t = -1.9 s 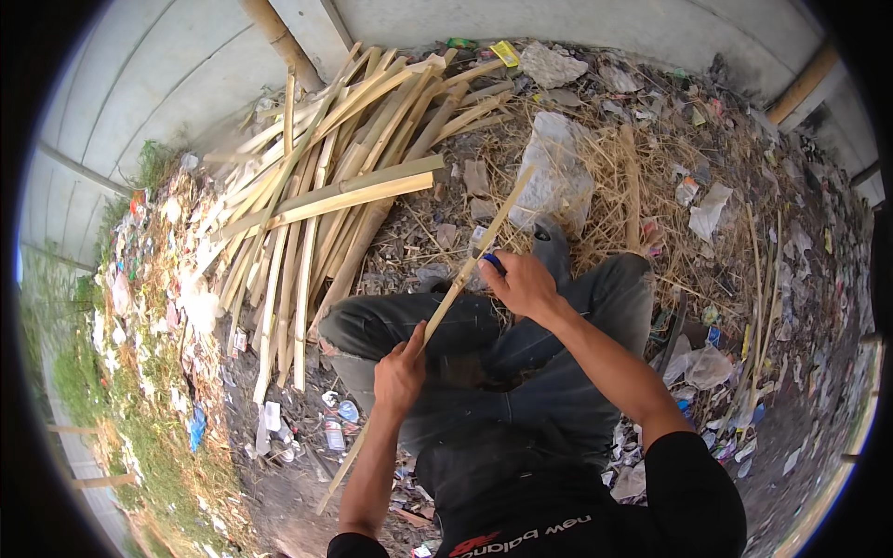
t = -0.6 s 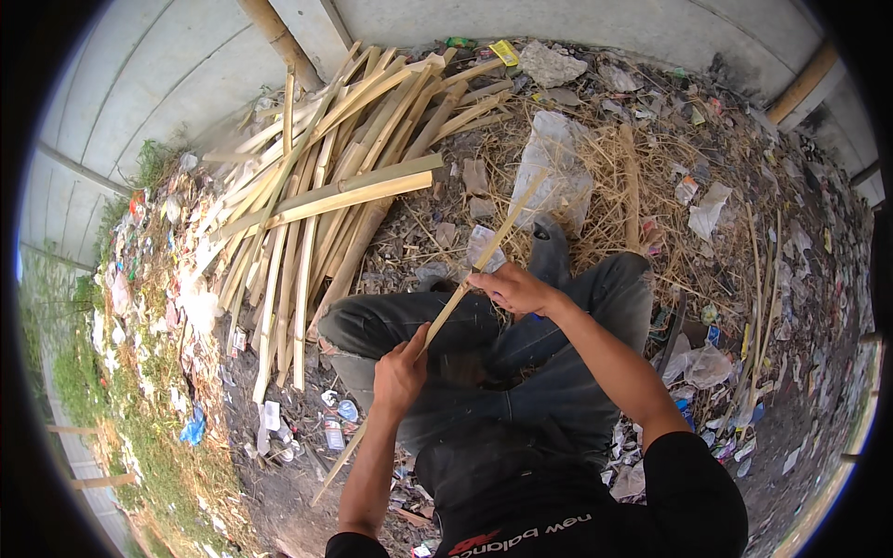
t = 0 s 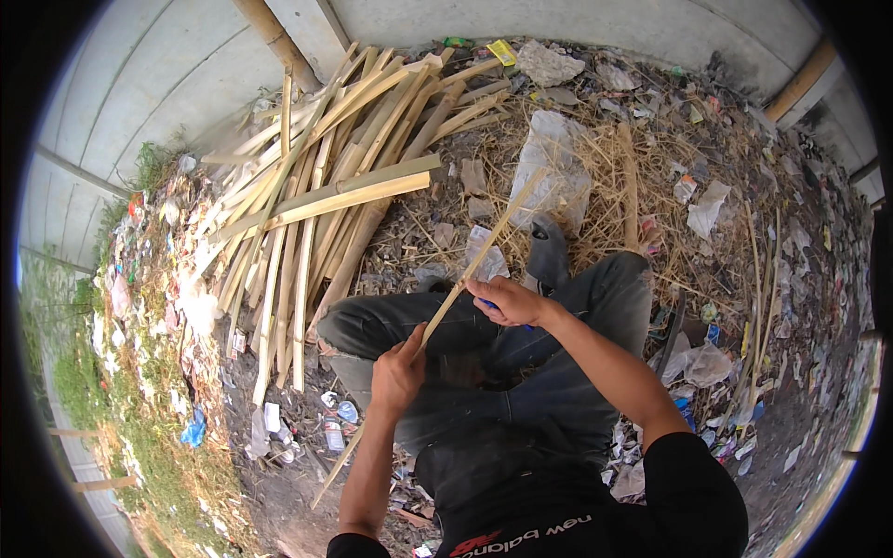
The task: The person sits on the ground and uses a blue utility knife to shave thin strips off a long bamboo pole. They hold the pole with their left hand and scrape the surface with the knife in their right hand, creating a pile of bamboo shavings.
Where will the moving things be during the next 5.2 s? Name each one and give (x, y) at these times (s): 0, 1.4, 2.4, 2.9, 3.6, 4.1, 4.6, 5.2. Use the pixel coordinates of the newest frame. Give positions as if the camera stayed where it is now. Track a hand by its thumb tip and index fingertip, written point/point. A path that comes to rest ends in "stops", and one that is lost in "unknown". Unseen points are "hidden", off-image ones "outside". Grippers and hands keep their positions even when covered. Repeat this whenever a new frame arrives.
blue utility knife: (495, 306) (476, 270) (472, 271) (494, 284) (468, 278) (479, 265) (469, 267) (478, 282)
right hand: (469, 289)/(496, 315) (459, 269)/(469, 273) (449, 270)/(466, 291) (473, 245)/(489, 283) (448, 278)/(471, 294) (455, 267)/(472, 279) (448, 275)/(468, 280) (454, 286)/(475, 295)

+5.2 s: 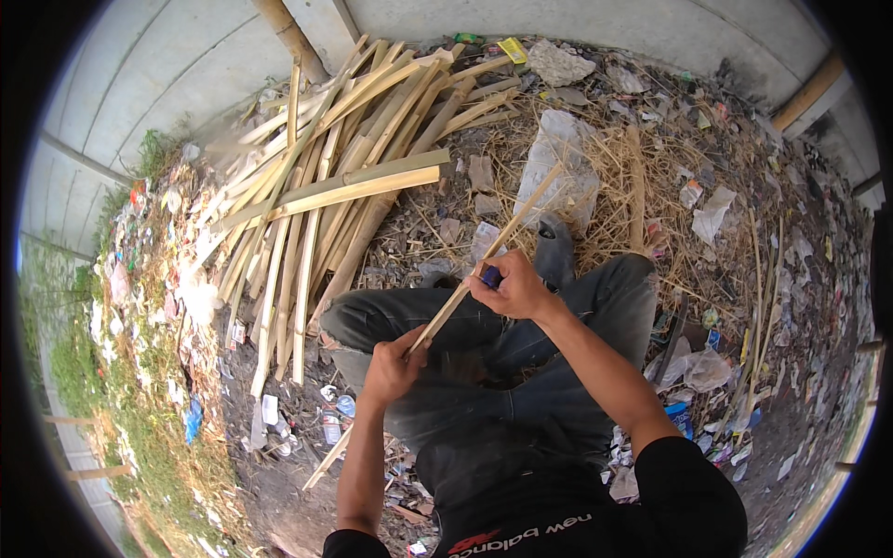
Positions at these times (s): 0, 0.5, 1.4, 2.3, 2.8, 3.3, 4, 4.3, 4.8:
long flat bamboo strip: (442, 315) (434, 301) (440, 288) (428, 319) (438, 328) (424, 328) (353, 147) (434, 142) (569, 154)
blue utility knife: (491, 278) (534, 229) (482, 252) (476, 279) (569, 208) (574, 216) (545, 294) (572, 315) (603, 307)
left hand: (426, 343)/(427, 327) (419, 335)/(420, 327) (437, 325)/(422, 294) (436, 332)/(430, 290) (439, 348)/(439, 303) (405, 358)/(413, 311) (438, 246)/(464, 203) (482, 134)/(475, 92) (604, 69)/(607, 79)
right hand: (467, 281)/(487, 291) (497, 236)/(514, 228) (449, 261)/(473, 265) (468, 284)/(483, 282) (557, 203)/(569, 217) (542, 227)/(562, 211) (516, 293)/(514, 277) (547, 309)/(546, 295) (568, 313)/(574, 290)

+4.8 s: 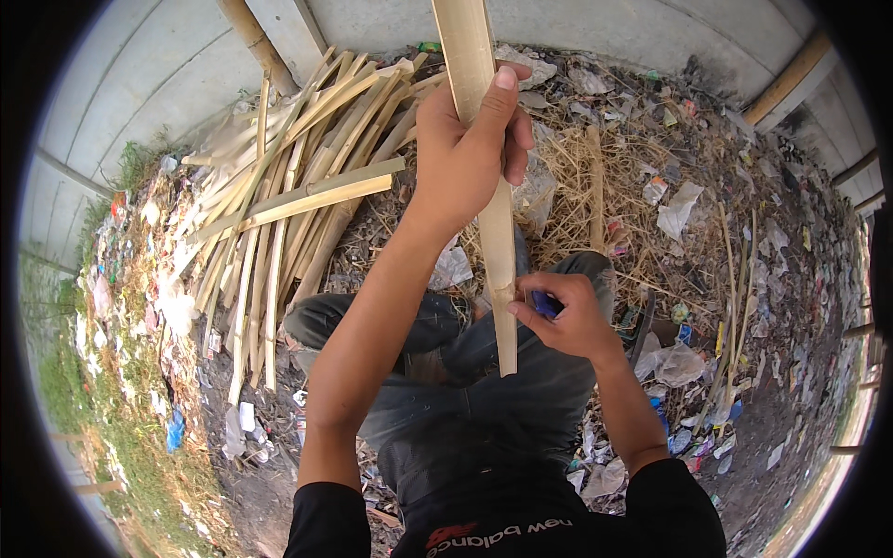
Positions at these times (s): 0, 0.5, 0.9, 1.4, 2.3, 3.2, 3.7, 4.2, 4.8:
long flat bamboo strip: (486, 153) (483, 156) (488, 158) (469, 168) (345, 192) (375, 304) (445, 268) (451, 248) (440, 238)
blue utility knife: (546, 303) (538, 301) (531, 293) (533, 341) (537, 319) (581, 248) (550, 190) (434, 328) (432, 306)
left hand: (511, 67)/(526, 77) (502, 115)/(513, 133) (507, 119)/(517, 140) (480, 118)/(492, 142) (320, 147)/(348, 163) (315, 327)/(288, 297) (409, 354)/(400, 366) (423, 329)/(417, 321) (413, 333)/(408, 326)
right hand: (510, 309)/(517, 287) (523, 309)/(541, 300) (520, 301)/(541, 294) (521, 347)/(539, 338) (515, 335)/(528, 319) (586, 247)/(569, 234) (540, 200)/(546, 196) (423, 337)/(453, 333) (425, 312)/(460, 310)

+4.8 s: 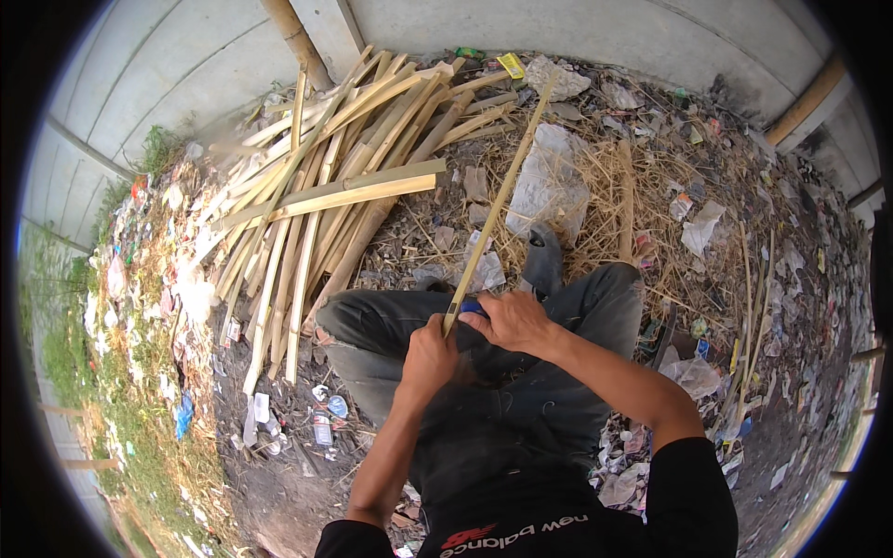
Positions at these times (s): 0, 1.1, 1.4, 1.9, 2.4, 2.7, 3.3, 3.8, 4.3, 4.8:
long flat bamboo strip: (483, 240) (477, 249) (471, 256) (474, 276) (455, 265) (469, 259) (474, 247) (480, 295) (471, 276) (467, 276)
blue utility knife: (470, 307) (457, 341) (455, 329) (510, 226) (648, 162) (508, 262) (468, 287) (538, 209) (533, 211) (536, 197)
left hand: (450, 333)/(444, 325) (459, 351)/(461, 343) (458, 347)/(459, 345) (452, 359)/(450, 361) (413, 363)/(417, 380) (442, 332)/(446, 354) (445, 328)/(442, 350) (440, 387)/(439, 405) (427, 375)/(424, 393) (419, 371)/(415, 391)
right hand: (465, 312)/(496, 312) (455, 353)/(477, 345) (454, 339)/(476, 328) (503, 230)/(524, 241) (640, 159)/(646, 182) (498, 269)/(520, 276) (459, 301)/(488, 295) (526, 203)/(548, 218) (523, 185)/(526, 222) (523, 201)/(528, 186)

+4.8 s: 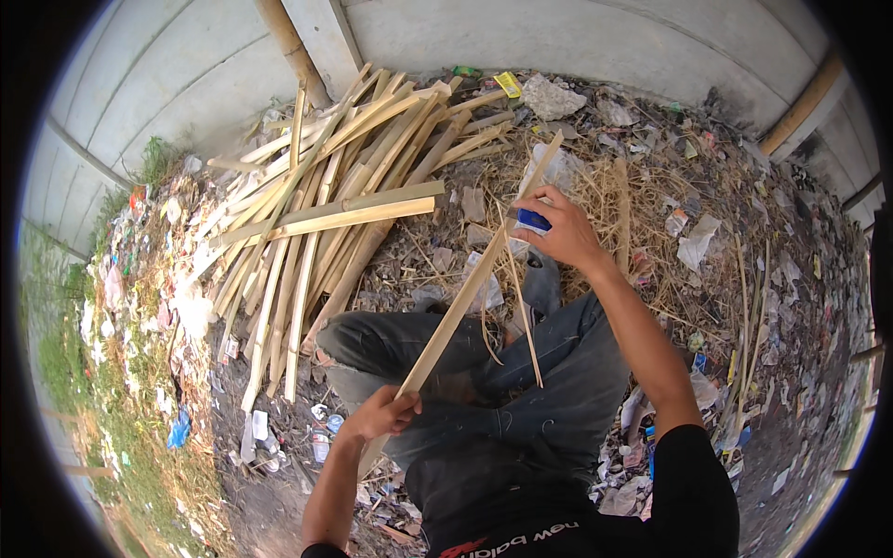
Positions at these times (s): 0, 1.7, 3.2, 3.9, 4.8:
long flat bamboo strip: (465, 299) (467, 288) (480, 289) (476, 300) (492, 279)
blue utility knife: (532, 220) (482, 285) (483, 308) (619, 187) (560, 212)
left hand: (418, 393)/(415, 412) (436, 365)/(436, 376) (431, 376)/(428, 383) (391, 413)/(391, 415) (405, 402)/(405, 404)
right hand: (519, 225)/(524, 209) (464, 302)/(485, 308) (483, 308)/(504, 310) (602, 185)/(603, 209) (544, 205)/(531, 225)

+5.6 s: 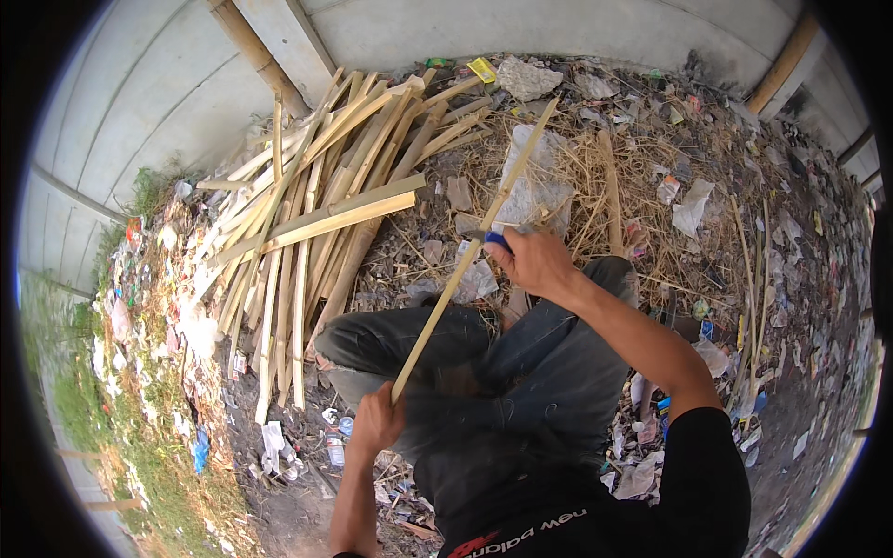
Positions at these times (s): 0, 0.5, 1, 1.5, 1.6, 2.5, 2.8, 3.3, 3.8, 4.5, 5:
long flat bamboo strip: (462, 268) (470, 264) (469, 267) (466, 273) (465, 273) (465, 282) (466, 285) (460, 293) (449, 321) (436, 330) (442, 306)
blue utility knife: (494, 240) (535, 184) (510, 210) (506, 220) (505, 220) (508, 226) (509, 228) (508, 227) (498, 249) (531, 206) (463, 282)
left hand: (398, 397)/(392, 397) (403, 393)/(398, 399) (440, 361)/(430, 334) (516, 536)/(513, 547) (503, 544)/outside outside/(431, 556) (398, 367)/(405, 309) (454, 327)/(434, 297) (442, 342)/(437, 336) (425, 363)/(421, 364) (435, 353)/(441, 368)
right hand: (516, 220)/(534, 230) (514, 182)/(522, 207) (484, 214)/(494, 236) (478, 226)/(483, 243) (479, 227)/(484, 244) (481, 231)/(488, 250) (482, 231)/(491, 253) (483, 231)/(495, 252) (484, 267)/(505, 267) (504, 232)/(528, 239) (454, 297)/(477, 287)

